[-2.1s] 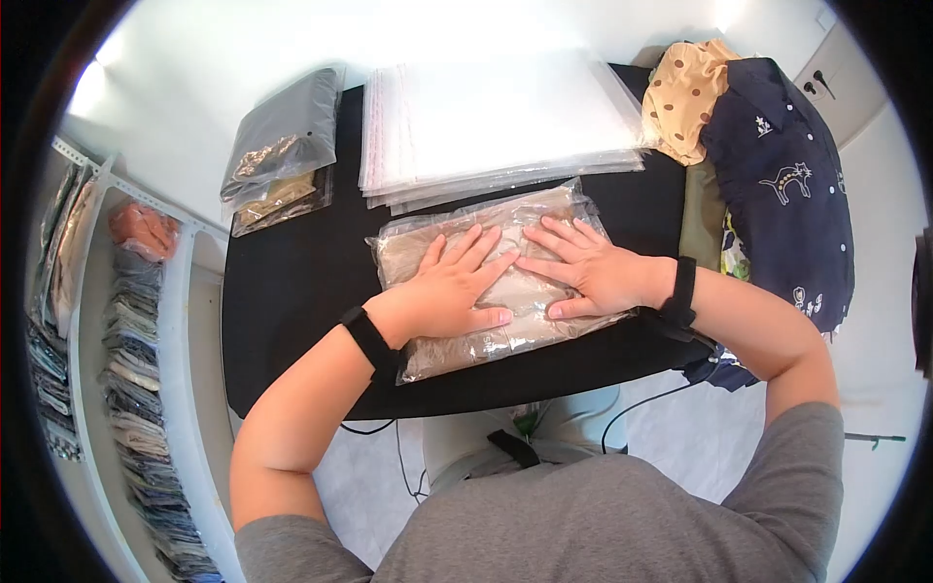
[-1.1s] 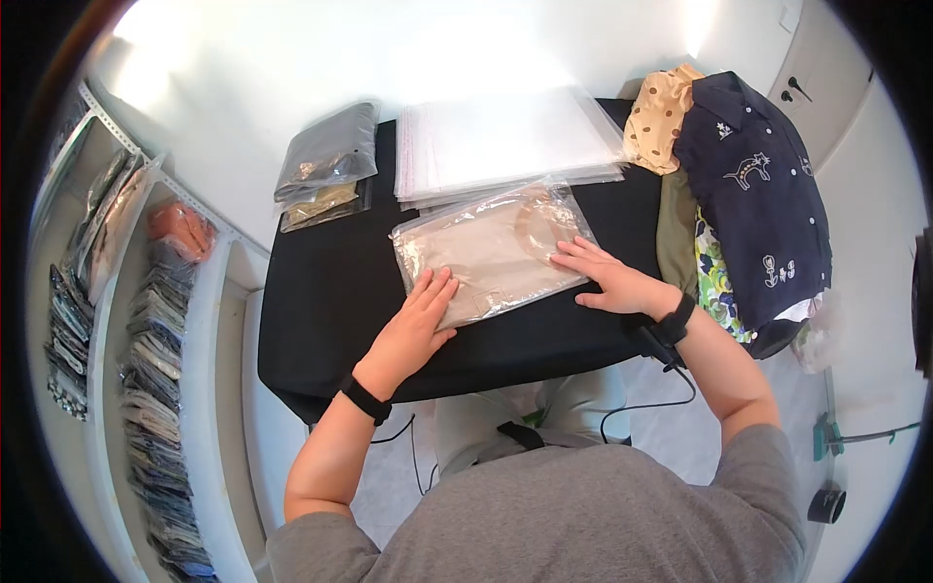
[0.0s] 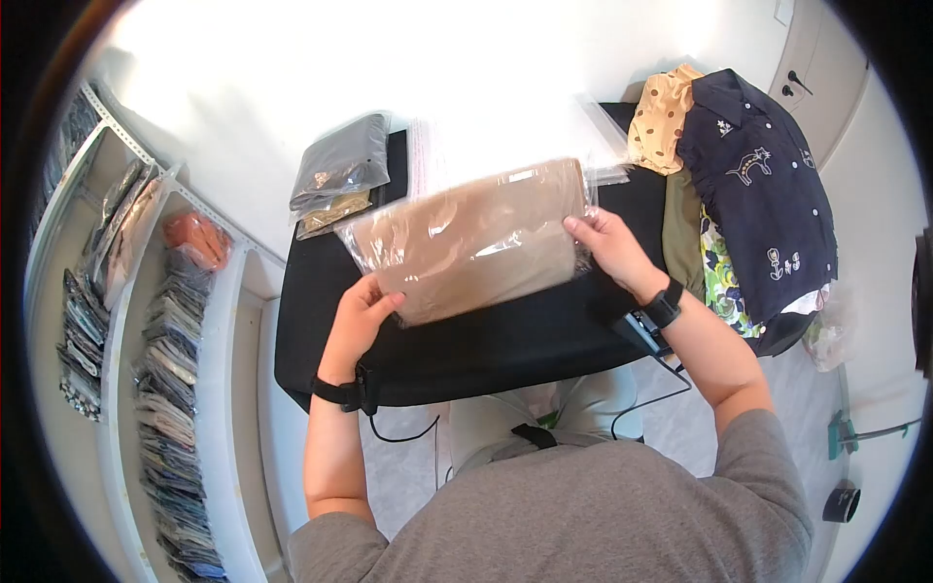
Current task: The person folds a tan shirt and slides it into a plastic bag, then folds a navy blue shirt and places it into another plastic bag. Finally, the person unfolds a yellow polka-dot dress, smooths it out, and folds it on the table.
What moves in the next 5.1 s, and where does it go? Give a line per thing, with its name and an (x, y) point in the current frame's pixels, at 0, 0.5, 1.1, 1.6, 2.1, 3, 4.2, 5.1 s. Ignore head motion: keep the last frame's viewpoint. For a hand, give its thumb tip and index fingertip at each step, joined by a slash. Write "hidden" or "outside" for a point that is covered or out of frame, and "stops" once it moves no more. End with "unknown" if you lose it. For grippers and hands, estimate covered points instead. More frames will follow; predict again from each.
tan shirt in clear plastic bag: (474, 242) (495, 282) (498, 279) (422, 209) (332, 155) stops
navy blue embroidered shirt: (758, 184) (758, 184) (758, 184) (758, 184) (758, 184) (758, 184) (774, 194) (766, 104)
left hand: (400, 294)/(401, 279) (416, 298)/(420, 309) (432, 283)/(446, 280) (335, 213)/(353, 202) (324, 169)/(326, 166) (443, 210)/(432, 220) (432, 208)/(425, 218) (520, 212)/(502, 163)
right hand: (565, 220)/(562, 230) (587, 264)/(582, 274) (587, 278)/(583, 276) (604, 265)/(592, 269) (606, 268)/(598, 268) (639, 254)/(633, 248) (690, 118)/(691, 122) unknown

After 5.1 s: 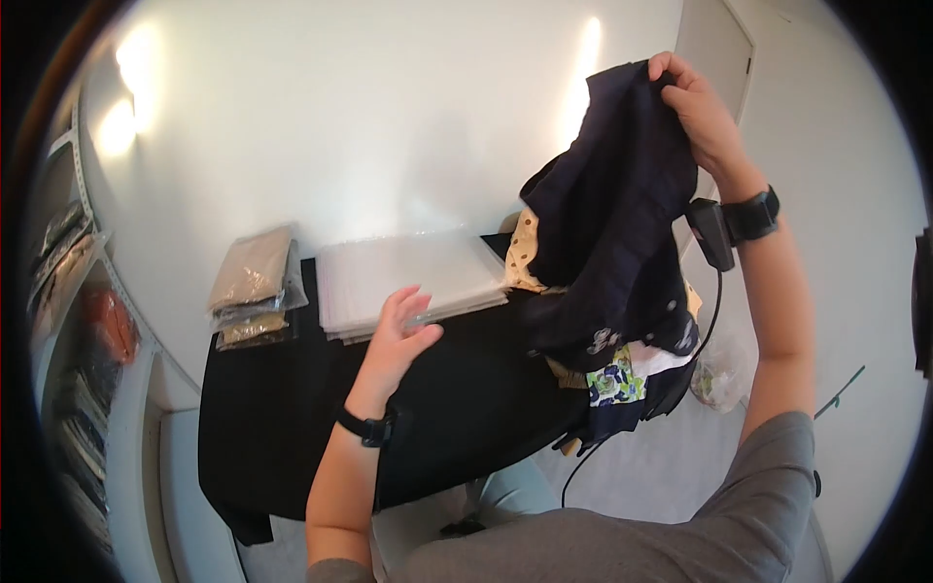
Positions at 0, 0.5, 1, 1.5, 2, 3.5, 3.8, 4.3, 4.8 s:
navy blue embroidered shirt: (615, 219) (515, 383) (432, 484) (445, 366) (458, 385) (423, 388) (424, 385) (404, 382) (415, 377)
left hand: (436, 327)/(419, 290) (311, 308)/(312, 297) (116, 401)/(120, 380) (265, 163)/(267, 156) (441, 273)/(432, 267) (292, 360)/(279, 353) (291, 364)/(276, 353) (274, 348)/(266, 341) (272, 342)/(252, 329)
right hand: (660, 100)/(648, 81) (662, 167)/(649, 148) (522, 477)/(511, 465) (504, 355)/(489, 368) (553, 359)/(556, 362) (493, 316)/(499, 318) (509, 284)/(512, 290) (431, 283)/(437, 279) (456, 283)/(453, 269)

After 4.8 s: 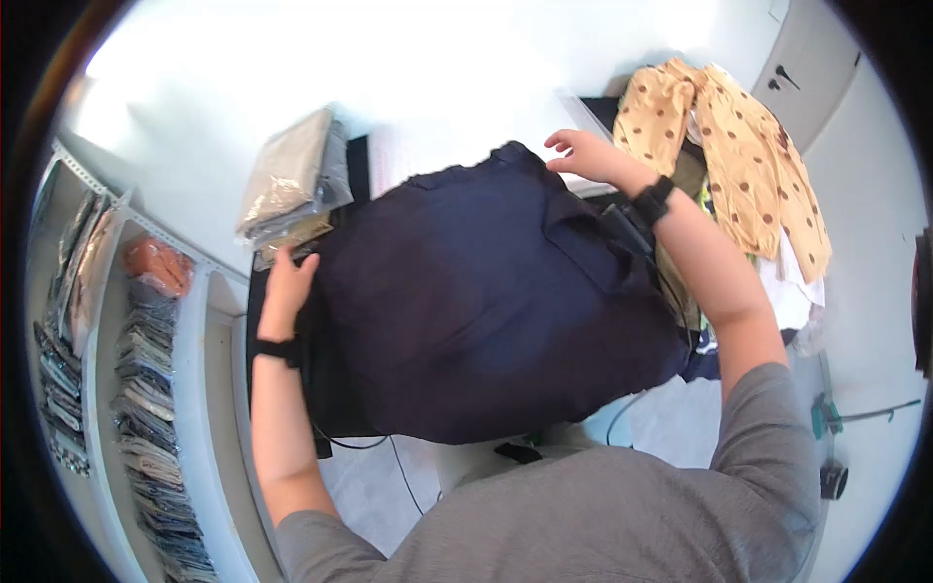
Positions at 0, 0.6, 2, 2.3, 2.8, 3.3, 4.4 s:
navy blue embroidered shirt: (488, 299) (507, 311) (508, 325) (506, 359) (505, 348) (489, 302) (475, 320)
left hand: (312, 256)/(288, 244) (383, 387)/(364, 358) (467, 441)/(458, 419) (458, 492)/(456, 473) (363, 462)/(382, 453) (357, 435)/(352, 428) (323, 400)/(313, 391)
right hand: (550, 166)/(546, 145) (634, 233)/(620, 231) (684, 332)/(676, 336) (683, 336)/(681, 349) (685, 262)/(673, 267) (656, 250)/(655, 244) (623, 291)/(631, 275)

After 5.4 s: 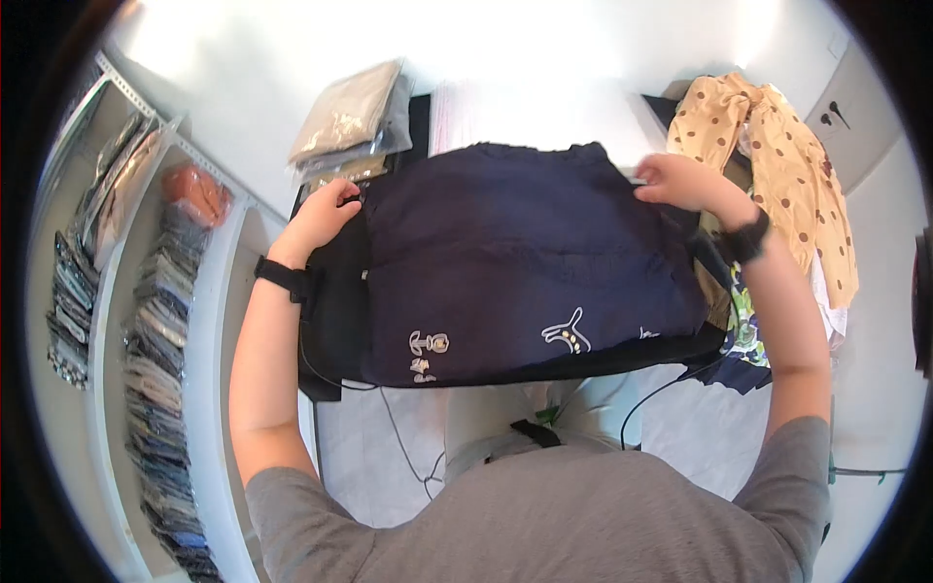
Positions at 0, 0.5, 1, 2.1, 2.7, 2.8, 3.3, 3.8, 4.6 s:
navy blue embroidered shirt: (525, 265) (521, 260) (524, 302) (532, 299) (543, 297) (537, 297) (534, 300) (534, 300) (542, 308)
left hand: (358, 206)/(355, 193) (383, 198)/(379, 176) (348, 295)/(371, 269) (377, 305)/(374, 313) (388, 315)/(390, 311) (388, 320)/(391, 320) (383, 327)/(388, 316) (385, 326)/(388, 315) (372, 314)/(388, 312)
right hand: (642, 198)/(642, 178) (585, 167)/(592, 145) (683, 248)/(665, 233) (562, 340)/(566, 303) (567, 346)/(570, 307) (581, 344)/(581, 307) (645, 236)/(653, 242) (644, 241)/(654, 248) (566, 307)/(571, 264)

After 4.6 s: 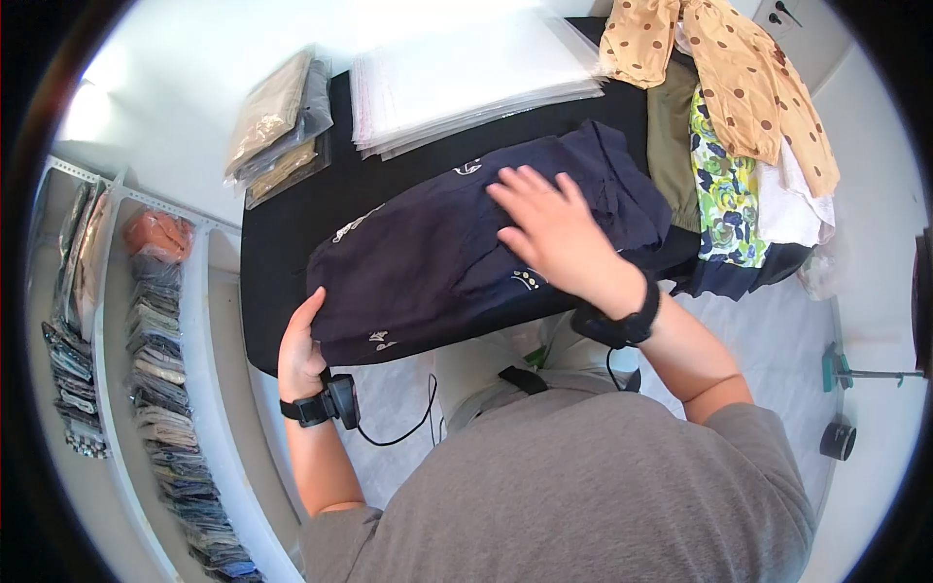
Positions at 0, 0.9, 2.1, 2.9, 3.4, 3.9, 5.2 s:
navy blue embroidered shirt: (484, 243) (478, 240) (560, 197) (557, 209) (559, 204) (589, 99) (526, 215)
left hand: (322, 292)/(339, 287) (322, 295)/(340, 286) (473, 192)/(475, 158) (530, 208)/(529, 170) (519, 171)/(525, 169) (555, 179)/(612, 151) (548, 283)/(547, 225)
right hand: (504, 237)/(499, 191) (486, 266)/(469, 229) (625, 188)/(609, 153) (582, 227)/(577, 181) (599, 226)/(601, 179) (567, 169)/(564, 117) (576, 195)/(550, 194)

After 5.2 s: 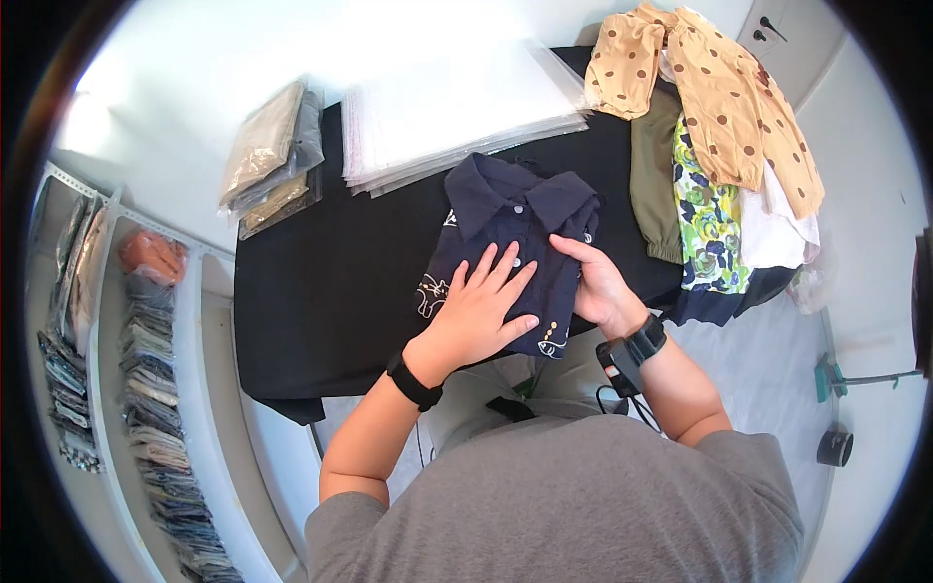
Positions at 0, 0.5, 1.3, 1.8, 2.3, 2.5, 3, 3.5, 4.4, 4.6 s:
navy blue embroidered shirt: (510, 255) (530, 239) (685, 245) (692, 247) (729, 263) (719, 269) (692, 279) (541, 294) (516, 298) (517, 294)
clear plastic bag: hidden hidden (458, 99) (450, 112) (492, 178) (488, 179) (480, 185) (451, 199) (432, 195) (434, 189)
left hand: (531, 322)/(530, 265) (402, 161)/(403, 154) (378, 176)/(380, 178) (414, 180)/(412, 185) (485, 282)/(478, 237) (500, 285)/(497, 239) (500, 272)/(491, 235) (449, 280)/(463, 251) (414, 254)/(441, 217) (417, 254)/(445, 205)
right hand: (559, 234)/(533, 233) (589, 233)/(555, 233) (742, 278)/(717, 251) (751, 281)/(725, 251) (782, 299)/(758, 270) (775, 302)/(748, 273) (756, 301)/(726, 274) (600, 268)/(570, 275) (554, 262)/(529, 278) (550, 260)/(526, 277)

